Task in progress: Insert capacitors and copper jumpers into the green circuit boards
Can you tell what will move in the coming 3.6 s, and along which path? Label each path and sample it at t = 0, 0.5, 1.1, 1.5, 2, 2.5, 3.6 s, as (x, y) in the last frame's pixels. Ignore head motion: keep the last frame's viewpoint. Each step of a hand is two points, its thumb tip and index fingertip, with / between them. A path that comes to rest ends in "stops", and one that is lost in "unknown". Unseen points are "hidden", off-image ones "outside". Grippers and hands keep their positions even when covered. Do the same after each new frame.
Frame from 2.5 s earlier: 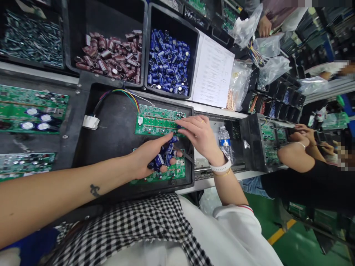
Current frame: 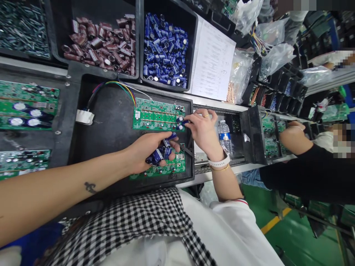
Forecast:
handful of blue capacitors: (160, 152) (161, 153) (159, 153) (157, 156) (154, 160) (154, 192) (163, 214)
blue capacitor: (173, 136) (176, 137) (177, 138) (183, 136) (189, 127) (188, 129) (186, 132)
blue capacitor: hidden hidden hidden hidden (169, 149) (171, 167) (181, 162)
left hand: (174, 134)/(178, 140) (177, 137)/(181, 140) (178, 141)/(180, 141) unknown
right hand: (188, 122)/(183, 122) (189, 124)/(183, 124) (195, 119)/(185, 116) (197, 128)/(185, 125) (193, 129)/(190, 127) (193, 129)/(189, 128) (187, 165)/(177, 164)

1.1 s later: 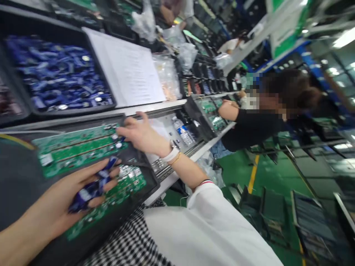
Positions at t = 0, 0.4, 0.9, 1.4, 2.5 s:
handful of blue capacitors: (92, 190) (90, 195) (88, 201) (96, 238) (127, 249)
blue capacitor: (112, 163) (115, 158) (129, 143) (130, 145) (123, 151)
blue capacitor: hidden hidden (105, 179) (111, 197) (135, 181)
right hand: (130, 132)/(121, 134) (123, 144)/(116, 145) (134, 142)/(131, 142) (135, 142)/(130, 144) (142, 181)/(131, 186)

